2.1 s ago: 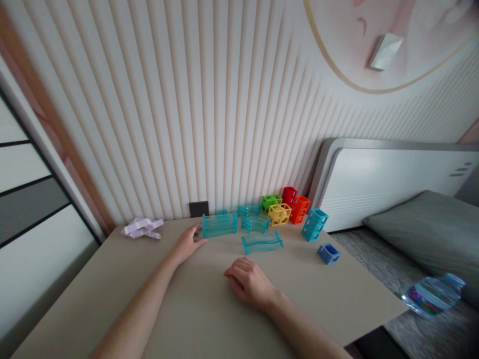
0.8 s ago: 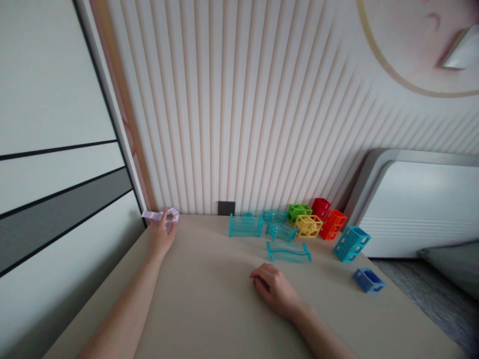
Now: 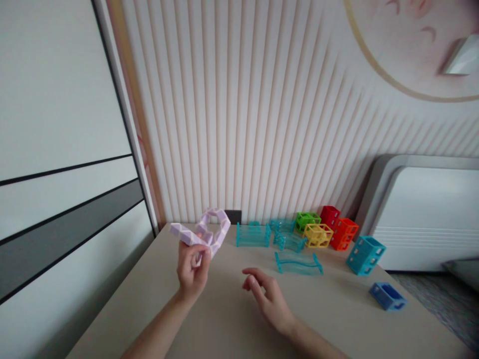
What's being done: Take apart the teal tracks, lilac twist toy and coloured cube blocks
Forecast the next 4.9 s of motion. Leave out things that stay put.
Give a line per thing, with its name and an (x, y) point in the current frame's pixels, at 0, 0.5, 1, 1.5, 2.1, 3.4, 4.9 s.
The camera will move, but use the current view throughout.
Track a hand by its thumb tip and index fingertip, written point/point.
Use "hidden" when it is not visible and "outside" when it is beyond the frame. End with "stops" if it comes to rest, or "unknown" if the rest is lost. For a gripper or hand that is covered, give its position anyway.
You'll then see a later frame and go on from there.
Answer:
lilac twist snake toy: (208, 237) (255, 269) (250, 268) (253, 269) (252, 270) (251, 280) (250, 272)
left hand: (205, 250)/(205, 249) (236, 310)/(230, 302) (234, 273)/(232, 268) (225, 274)/(232, 272) (226, 282)/(235, 273) (233, 281)/(232, 274) (232, 270)/(234, 276)
right hand: (250, 275)/(241, 276) (250, 274)/(248, 281) (244, 278)/(245, 271) (242, 286)/(240, 274) (243, 286)/(240, 280) (238, 297)/(238, 286) (247, 284)/(247, 270)

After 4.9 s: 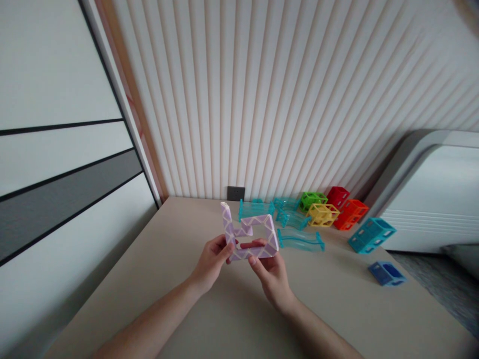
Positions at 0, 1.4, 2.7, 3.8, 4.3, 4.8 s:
lilac twist snake toy: (258, 251) (259, 259) (259, 246) (245, 245) (234, 241) (234, 246)
left hand: (235, 244)/(237, 249) (235, 265)/(239, 252) (238, 246)/(244, 241) (229, 240)/(229, 235) (237, 244)/(230, 244) (244, 250)/(241, 245)
right hand: (250, 258)/(250, 245) (254, 266)/(251, 256) (253, 249)/(253, 243) (257, 248)/(248, 236) (251, 246)/(252, 240) (249, 248)/(251, 245)

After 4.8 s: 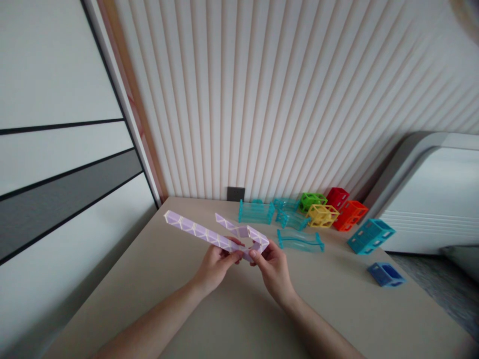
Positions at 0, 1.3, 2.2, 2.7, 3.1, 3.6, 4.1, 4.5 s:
lilac twist snake toy: (234, 246) (234, 249) (230, 250) (225, 255) (226, 248) (225, 243) (224, 246) (221, 265)
left hand: (244, 251)/(241, 246) (242, 251)/(243, 246) (239, 251)/(240, 242) (235, 250)/(235, 252) (237, 253)/(237, 253) (241, 256)/(240, 250) (246, 260)/(242, 252) (243, 270)/(242, 262)
right hand: (249, 249)/(251, 246) (253, 251)/(253, 247) (250, 251)/(253, 249) (242, 260)/(247, 252) (242, 259)/(245, 250) (252, 249)/(247, 249) (251, 254)/(254, 260) (255, 249)/(257, 260)

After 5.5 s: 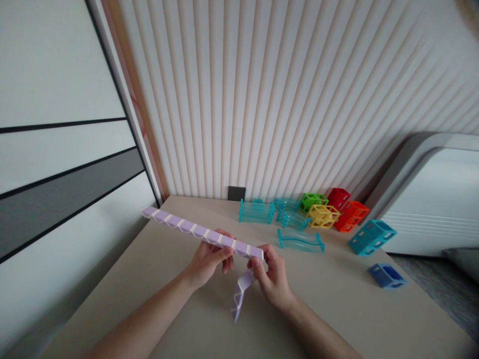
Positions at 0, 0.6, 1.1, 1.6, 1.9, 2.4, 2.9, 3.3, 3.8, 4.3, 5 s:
lilac twist snake toy: (223, 240) (222, 237) (215, 243) (211, 236) (217, 236) (214, 234) (199, 228) (204, 232) (201, 228) (214, 222) (220, 218)
left hand: (233, 249)/(231, 241) (233, 243)/(229, 237) (233, 246)/(231, 241) (229, 237)/(221, 245) (230, 236)/(219, 250) (235, 246)/(234, 239) (227, 234)/(225, 239) (236, 245)/(230, 236) (236, 245)/(231, 241) (238, 257)/(237, 251) (238, 249)/(231, 240)
right hand: (254, 257)/(252, 261) (257, 247)/(247, 262) (253, 247)/(243, 264) (243, 257)/(246, 267) (239, 262)/(247, 269) (241, 261)/(244, 254) (245, 253)/(243, 240) (245, 254)/(243, 243) (243, 255)/(236, 256) (248, 264)/(260, 288) (242, 256)/(235, 272)

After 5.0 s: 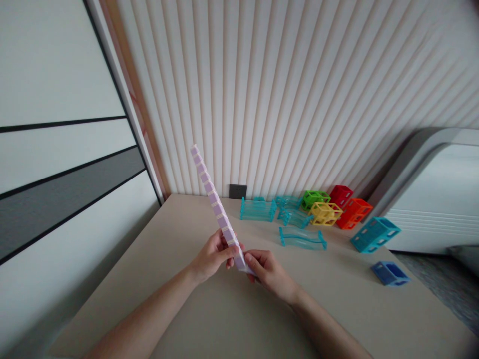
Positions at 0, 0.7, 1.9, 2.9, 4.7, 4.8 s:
lilac twist snake toy: (222, 216) (199, 224) (282, 278) (291, 259) (296, 255) (296, 255)
left hand: (240, 247)/(234, 238) (232, 236)/(229, 231) (232, 315)/(251, 316) (240, 252)/(244, 249) (263, 303)/(272, 279) (256, 300)/(267, 274)
right hand: (244, 254)/(238, 270) (248, 252)/(243, 244) (355, 301)/(348, 290) (348, 269)/(336, 259) unknown

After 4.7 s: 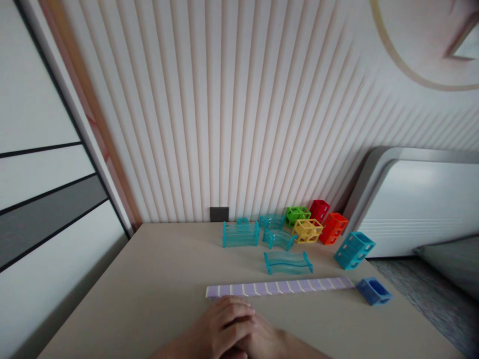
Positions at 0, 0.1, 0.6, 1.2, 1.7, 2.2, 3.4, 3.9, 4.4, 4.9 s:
lilac twist snake toy: (281, 287) (281, 287) (281, 287) (281, 287) (281, 287) (281, 287) (280, 293) (290, 297) (290, 238) (275, 233)
left hand: outside/(256, 330) outside/(249, 325) outside/(257, 346) outside/(252, 346) outside/(255, 348) outside/(254, 346) (222, 304)/(229, 289) (222, 300)/(223, 295) (204, 288)/(213, 284) (205, 297)/(207, 313)

